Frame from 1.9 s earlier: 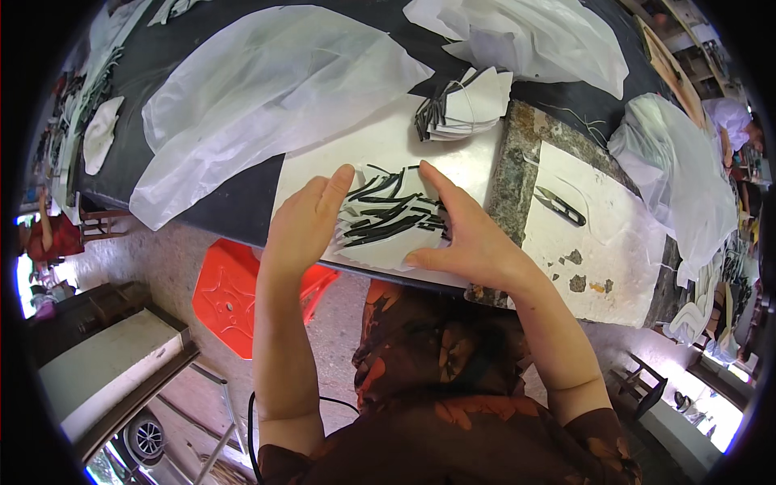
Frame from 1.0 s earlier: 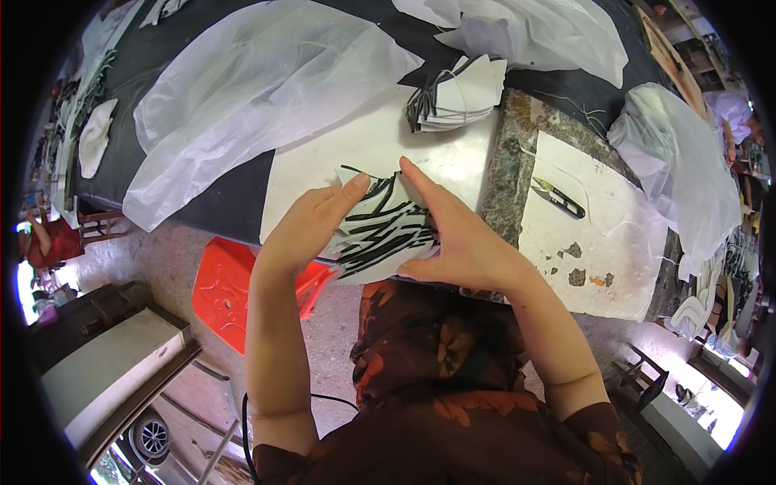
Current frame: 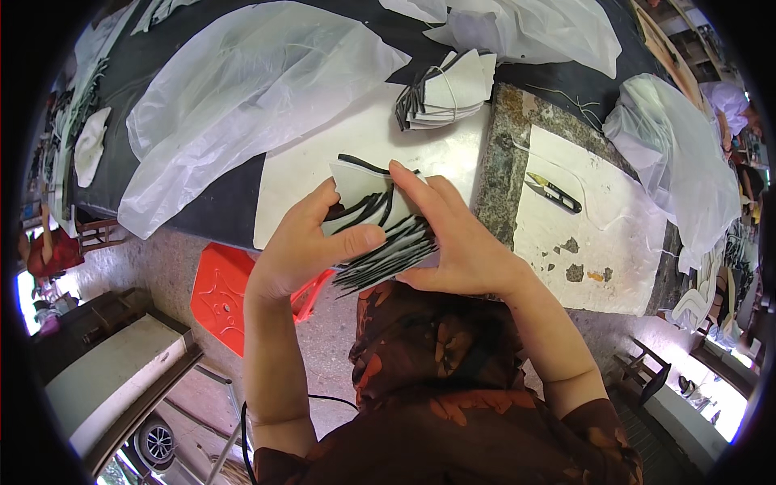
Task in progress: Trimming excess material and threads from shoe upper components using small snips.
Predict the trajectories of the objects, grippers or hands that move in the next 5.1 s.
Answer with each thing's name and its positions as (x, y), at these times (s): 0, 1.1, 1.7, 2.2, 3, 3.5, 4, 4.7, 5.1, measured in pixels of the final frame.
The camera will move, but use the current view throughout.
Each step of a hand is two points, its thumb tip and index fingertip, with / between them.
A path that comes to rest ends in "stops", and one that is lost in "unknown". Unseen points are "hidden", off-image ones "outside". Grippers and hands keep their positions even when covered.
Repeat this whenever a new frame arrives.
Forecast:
stack of white shoe pieces with black trim: (381, 226) (384, 220) (387, 223) (392, 221) (406, 223) (403, 209) (405, 207) (406, 216) (404, 217)
left hand: (382, 227)/(375, 195) (346, 214)/(348, 196) (348, 221)/(349, 210) (379, 242)/(376, 170) (401, 269)/(396, 170) (347, 199)/(337, 142) (371, 224)/(363, 200) (369, 156)/(381, 152) (372, 177)/(388, 178)
right hand: (406, 274)/(393, 166) (419, 249)/(403, 214) (416, 251)/(402, 203) (425, 257)/(411, 185) (422, 264)/(415, 173) (429, 259)/(427, 164) (425, 263)/(417, 175) (431, 265)/(411, 181) (429, 259)/(398, 184)

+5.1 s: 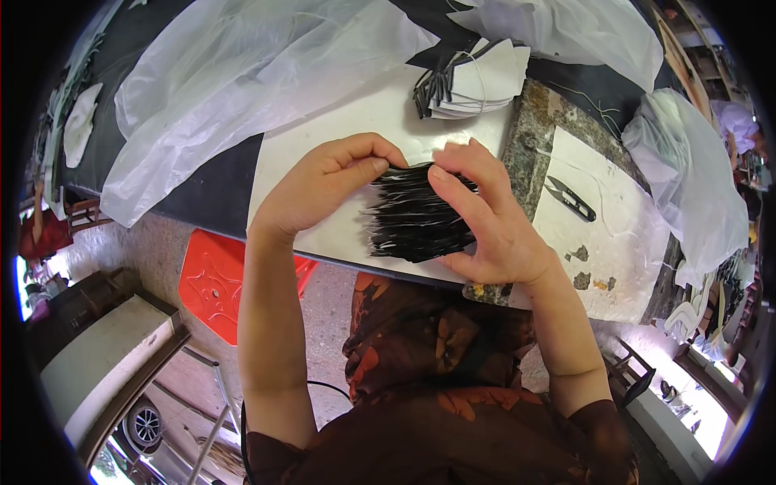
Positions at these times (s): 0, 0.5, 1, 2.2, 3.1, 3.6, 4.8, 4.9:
stack of white shoe pieces with black trim: (417, 213) (419, 202) (412, 208) (417, 202) (431, 204) (439, 207) (427, 190) (426, 190)
left hand: (384, 166)/(401, 168) (368, 178)/(355, 119) (340, 199)/(347, 154) (296, 131)/(292, 112) (420, 259)/(427, 158) (431, 255)/(430, 145) (427, 246)/(393, 133) (424, 247)/(393, 134)
right hand: (439, 259)/(418, 178) (438, 252)/(433, 149) (434, 250)/(425, 146) (432, 243)/(434, 136) (475, 231)/(470, 204) (480, 222)/(479, 202) (436, 229)/(426, 192) (433, 235)/(421, 197)

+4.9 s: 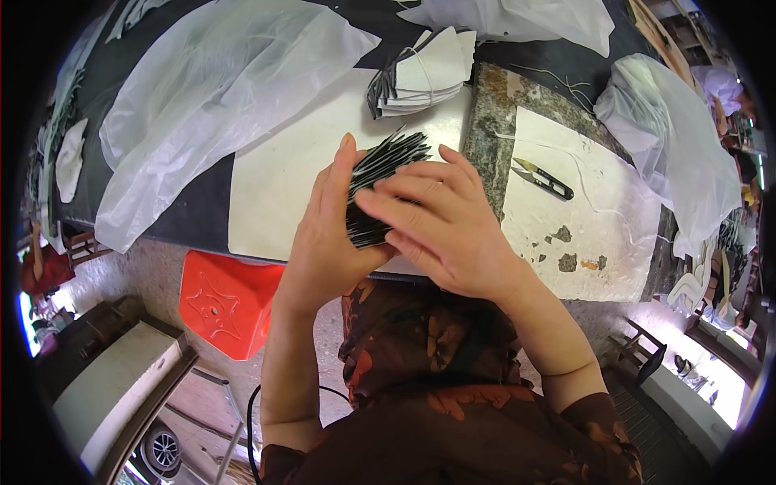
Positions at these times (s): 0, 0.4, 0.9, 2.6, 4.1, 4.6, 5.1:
stack of white shoe pieces with black trim: (386, 188) (389, 192) (383, 200) (380, 196) (379, 205) (385, 200) (386, 201)
left hand: (395, 244)/(348, 138) (389, 243)/(378, 174) (377, 245)/(357, 191) (392, 232)/(306, 111) (396, 216)/(347, 130) (400, 234)/(368, 135) (401, 224)/(359, 128)
right hand: (396, 231)/(378, 195) (422, 217)/(413, 166) (418, 150)/(417, 117) (408, 242)/(396, 137) (401, 257)/(398, 138) (402, 248)/(408, 133) (400, 258)/(410, 138)

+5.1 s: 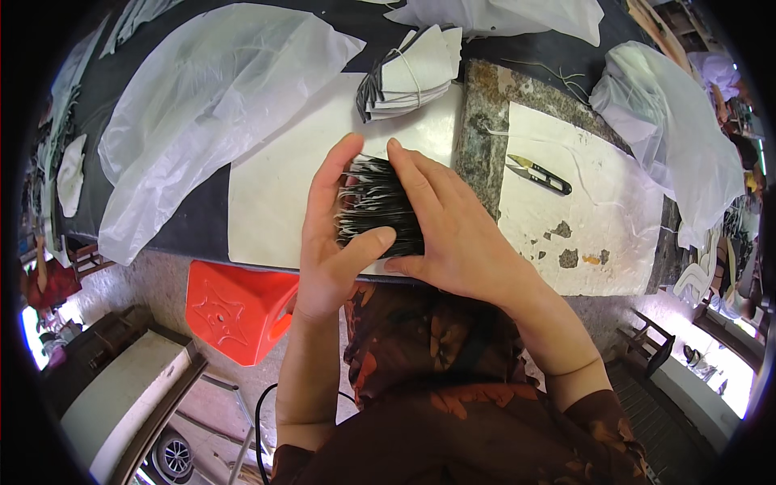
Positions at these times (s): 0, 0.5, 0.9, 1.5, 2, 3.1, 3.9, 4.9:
stack of white shoe pieces with black trim: (376, 206) (373, 211) (373, 208) (364, 219) (385, 240) (371, 242) (280, 232) (338, 255)
left hand: (391, 228)/(345, 135) (374, 216)/(334, 136) (290, 191)/(292, 134) (360, 230)/(312, 143) (404, 320)/(337, 155) (361, 266)/(340, 180) (224, 250)/(264, 188) (296, 236)/(337, 176)
right hand: (395, 261)/(396, 142) (385, 256)/(379, 145) (384, 250)/(382, 139) (372, 247)/(369, 151) (398, 288)/(383, 155) (378, 151)/(352, 117) outside/(413, 5) (434, 265)/(416, 249)

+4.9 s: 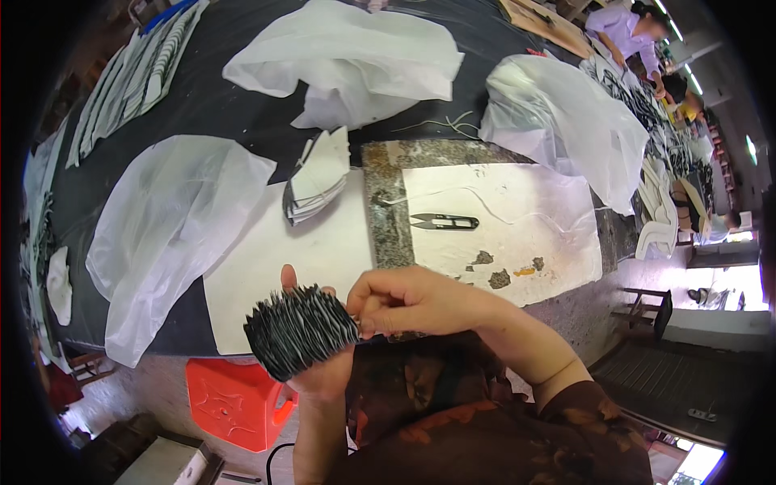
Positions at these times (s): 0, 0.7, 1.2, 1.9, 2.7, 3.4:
stack of white shoe pieces with black trim: (301, 331) (364, 302) (355, 315) (410, 372) (346, 325) (329, 334)
thin white tying string: (360, 330) (429, 316) (425, 325) (409, 329) (388, 364) (352, 368)
left hand: (265, 322)/(285, 270) (327, 316)/(331, 266) (365, 331)/(305, 281) (384, 401)/(391, 297) (329, 346)/(293, 286) (280, 354)/(295, 311)
right hand: (367, 321)/(353, 313) (456, 309)/(451, 315) (463, 327)/(464, 320) (423, 310)/(424, 304) (410, 375)/(409, 375) (377, 356)/(372, 350)

